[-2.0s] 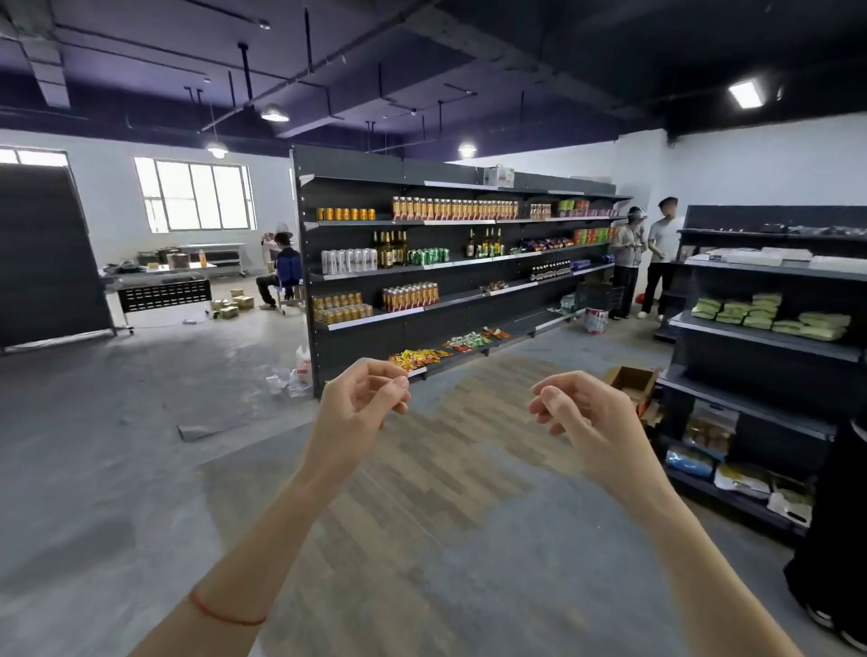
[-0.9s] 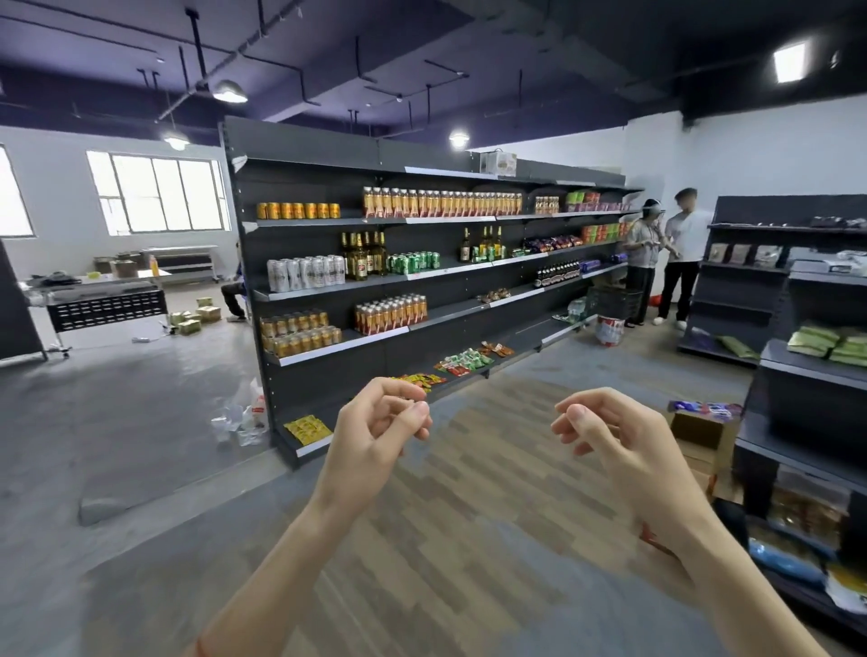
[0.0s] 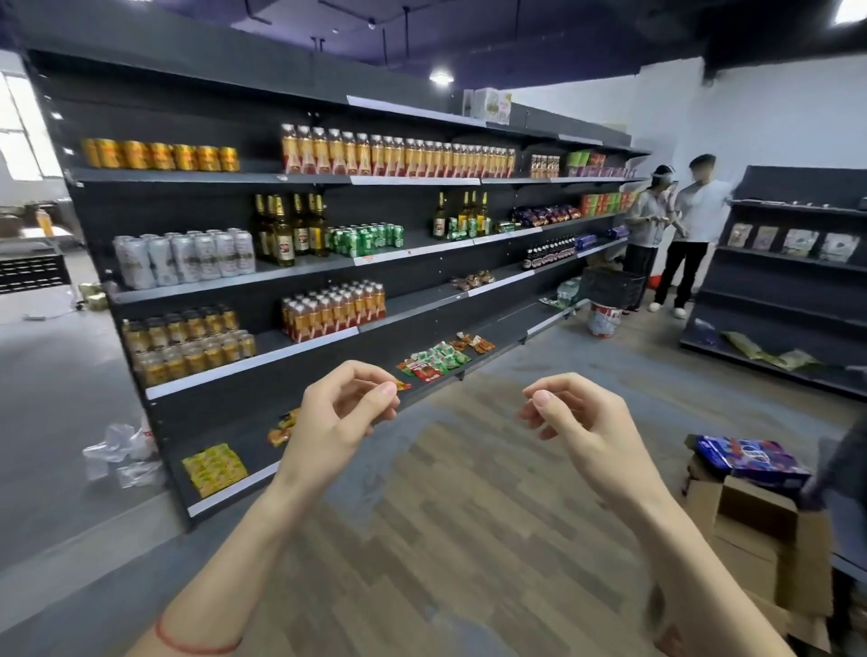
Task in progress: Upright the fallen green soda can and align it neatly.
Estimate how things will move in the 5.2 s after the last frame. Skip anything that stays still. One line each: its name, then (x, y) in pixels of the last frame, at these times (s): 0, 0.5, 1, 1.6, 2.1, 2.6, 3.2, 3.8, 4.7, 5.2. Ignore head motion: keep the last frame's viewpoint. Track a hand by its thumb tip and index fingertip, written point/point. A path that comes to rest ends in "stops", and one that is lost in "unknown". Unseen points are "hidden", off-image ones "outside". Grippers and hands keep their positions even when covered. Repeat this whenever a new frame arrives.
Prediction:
left hand: (390, 386)/(393, 390) (479, 287)/(480, 291) (491, 255)/(494, 256) (486, 232)/(488, 233) (496, 222)/(498, 221) (477, 221)/(480, 219) (459, 215)/(462, 214) (459, 212)/(459, 213) (472, 219)/(473, 220) (500, 214)/(502, 214)
right hand: (538, 398)/(527, 401) (553, 304)/(546, 304) (546, 260)/(542, 260) (529, 233)/(525, 233) (532, 226)/(529, 226) (504, 223)/(503, 224) (467, 228)/(463, 224) (455, 236)/(450, 231) (483, 225)/(482, 223) (513, 221)/(512, 219)

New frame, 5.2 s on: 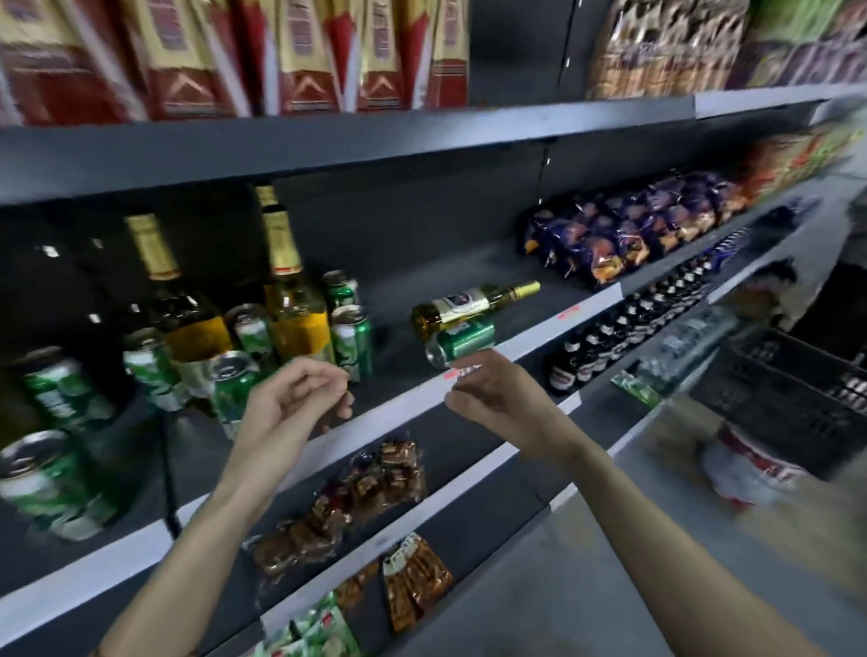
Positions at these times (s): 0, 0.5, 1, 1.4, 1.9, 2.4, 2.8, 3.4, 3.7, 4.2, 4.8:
green soda can: (461, 340) (461, 340) (454, 343) (447, 310) (417, 332) (427, 329) stops
beer bottle with white label: (467, 307) (467, 307) (467, 307) (467, 307) (467, 307) (467, 307) (469, 329) (469, 320) (479, 274) (440, 271) (441, 263)
left hand: (341, 382)/(349, 385) (400, 318)/(406, 317) (413, 302)/(418, 300) (407, 297)/(416, 295) (395, 300)/(401, 301) (432, 281)/(429, 288) (443, 286)/(447, 288) (432, 290)/(438, 293) (429, 289)/(436, 291) (425, 285)/(426, 293) (417, 289)/(416, 298)
right hand: (447, 396)/(454, 367) (454, 368)/(449, 311) (469, 365)/(436, 329) (450, 338)/(436, 309) (404, 353)/(409, 330) (482, 297)/(483, 295) (509, 281)/(513, 302) (510, 275)/(508, 279) (496, 232)/(496, 233) (426, 236)/(424, 228) (448, 236)/(437, 213)

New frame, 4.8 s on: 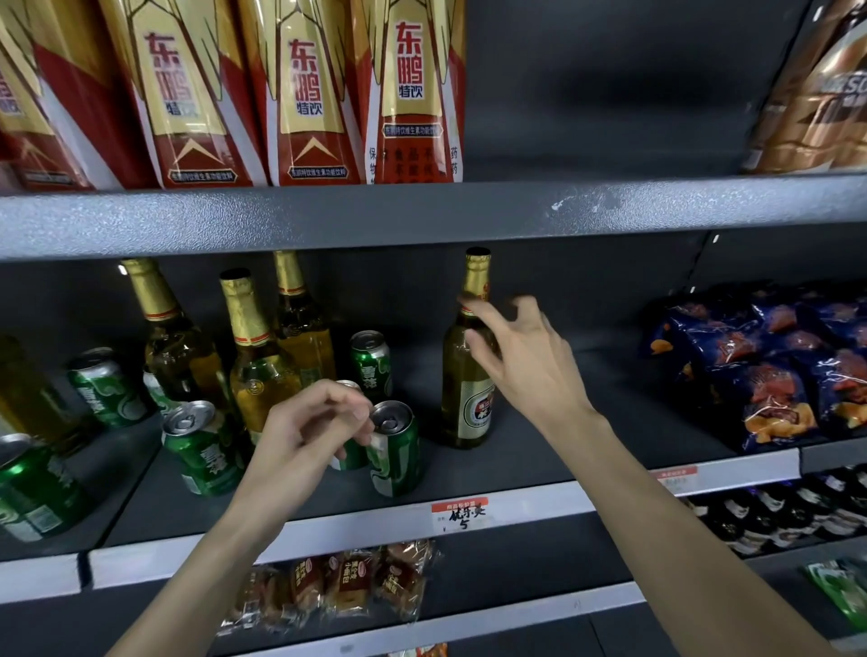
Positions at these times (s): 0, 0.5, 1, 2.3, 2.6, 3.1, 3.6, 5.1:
green soda can: (34, 488) (34, 488) (34, 488) outside outside outside outside outside
green soda can: (393, 447) (393, 447) (386, 446) (60, 487) outside outside outside outside
left hand: (363, 409)/(369, 417) (335, 417)/(342, 422) (226, 448)/(237, 454) outside outside outside outside outside
right hand: (471, 333)/(467, 299) (375, 444)/(400, 375) (360, 474)/(389, 427) (4, 540)/(72, 436) outside outside outside outside

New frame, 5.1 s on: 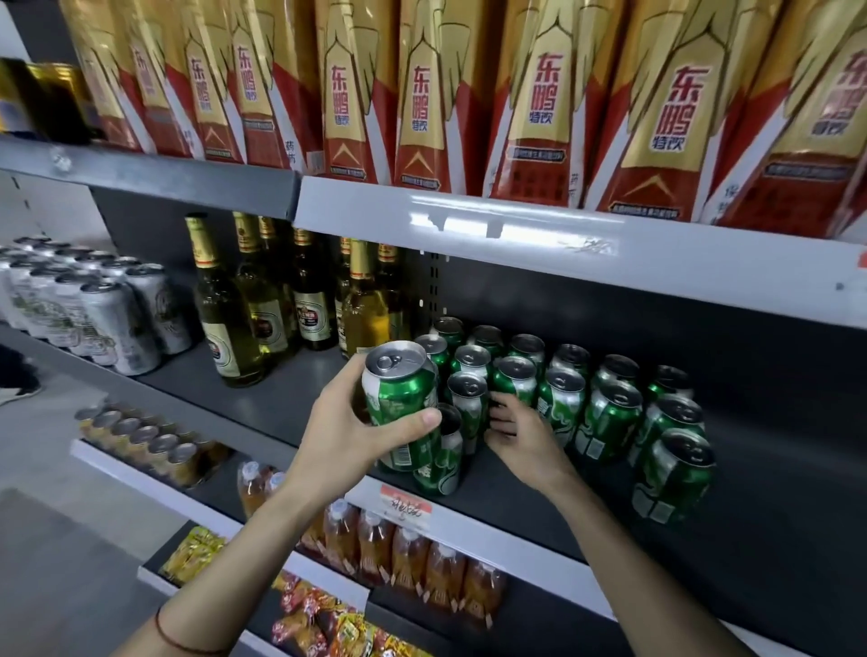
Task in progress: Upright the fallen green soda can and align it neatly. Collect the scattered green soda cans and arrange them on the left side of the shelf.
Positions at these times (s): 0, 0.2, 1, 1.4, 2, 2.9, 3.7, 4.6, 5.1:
green soda can: (401, 404) (436, 398) (542, 425) (515, 430) (506, 418) stops
left hand: (438, 414)/(411, 355) (476, 413)/(447, 354) (516, 384)/(498, 347) (449, 379)/(443, 352) (485, 405)/(484, 382) outside outside outside outside
right hand: (488, 434)/(490, 393) (505, 416)/(503, 371) (522, 446)/(556, 385) (494, 449)/(534, 398) (509, 439)/(549, 402) unknown

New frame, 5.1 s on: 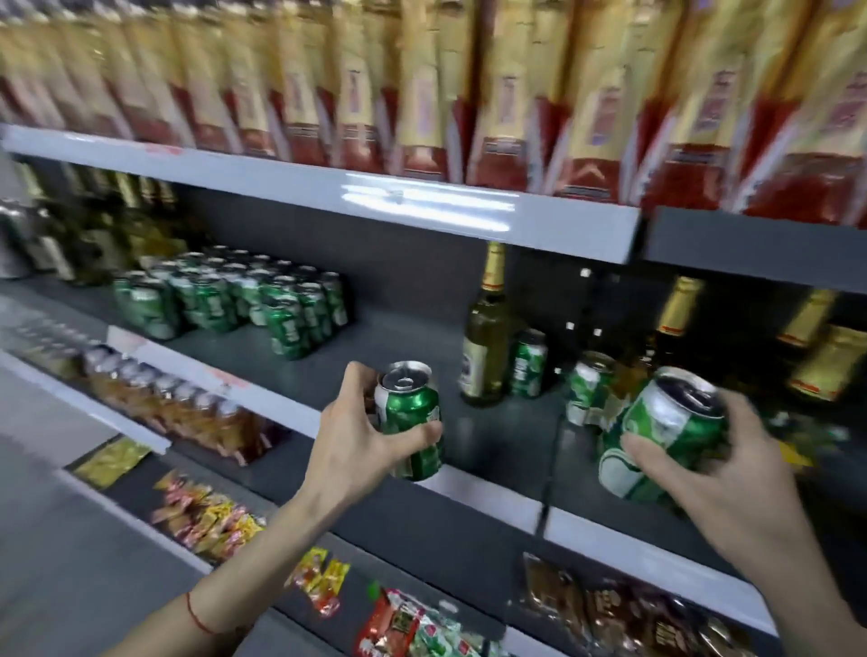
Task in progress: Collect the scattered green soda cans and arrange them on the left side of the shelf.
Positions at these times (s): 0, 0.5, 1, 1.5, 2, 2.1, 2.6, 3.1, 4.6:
green soda can: (409, 420) (102, 373) (92, 289) (96, 252) (73, 233) (76, 235) (117, 239) (201, 297) hidden
green soda can: (661, 435) (279, 361) (220, 313) (200, 319) (175, 309) (175, 310) (151, 309) (151, 309) hidden
left hand: (441, 430)/(384, 397) (166, 380)/(122, 355) (135, 305)/(93, 287) (129, 267)/(95, 256) (113, 250)/(97, 236) (117, 253)/(103, 239) (151, 263)/(158, 245) (181, 257)/(180, 232) (354, 385)/(381, 358)
right hand: (631, 449)/(672, 393) (264, 375)/(291, 336) (202, 325)/(225, 298) (175, 325)/(209, 299) (159, 321)/(188, 286) (159, 320)/(192, 287) (120, 283)/(173, 240) (204, 313)/(238, 304) (393, 454)/(429, 435)

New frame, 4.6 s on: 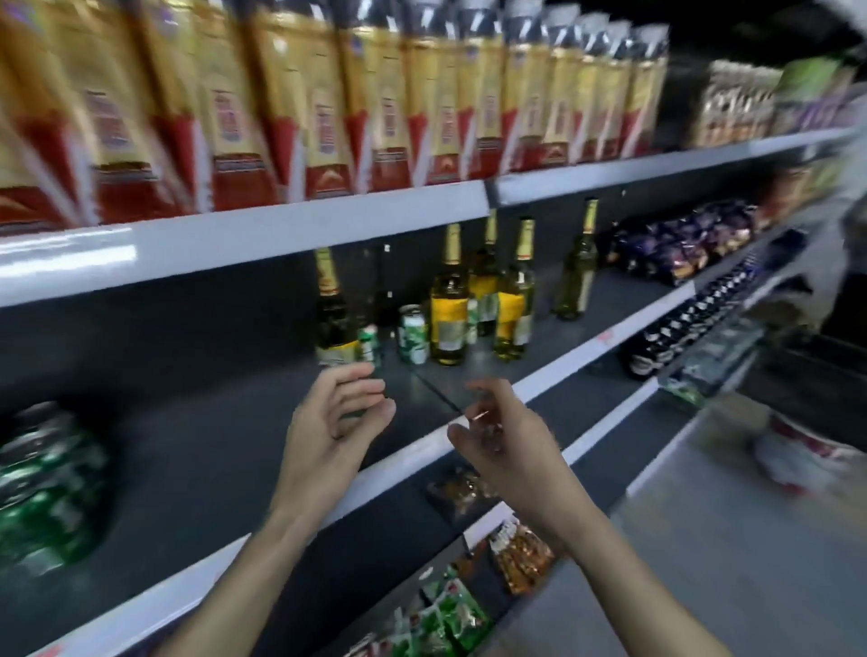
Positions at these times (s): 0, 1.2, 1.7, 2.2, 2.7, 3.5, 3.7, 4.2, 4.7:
beer bottle with yellow label: (515, 298) (515, 298) (516, 297) (539, 288) (562, 281) stops
green soda can: (470, 320) (470, 320) (470, 320) (470, 320) (470, 320) (470, 320) (467, 314) (464, 321) (489, 318)
left hand: (391, 405)/(377, 374) (443, 302)/(428, 287) (444, 296)/(431, 285) (448, 301)/(434, 291) (449, 303)/(436, 292) (431, 315)/(408, 296) (429, 322)/(403, 298) (425, 339)/(406, 321) (442, 341)/(413, 325)
right hand: (451, 426)/(464, 389) (508, 310)/(545, 276) (499, 308)/(523, 283) (525, 300)/(546, 277) (546, 295)/(569, 271) (465, 313)/(459, 280) (463, 315)/(454, 280) (462, 320)/(453, 295) (488, 320)/(484, 294)

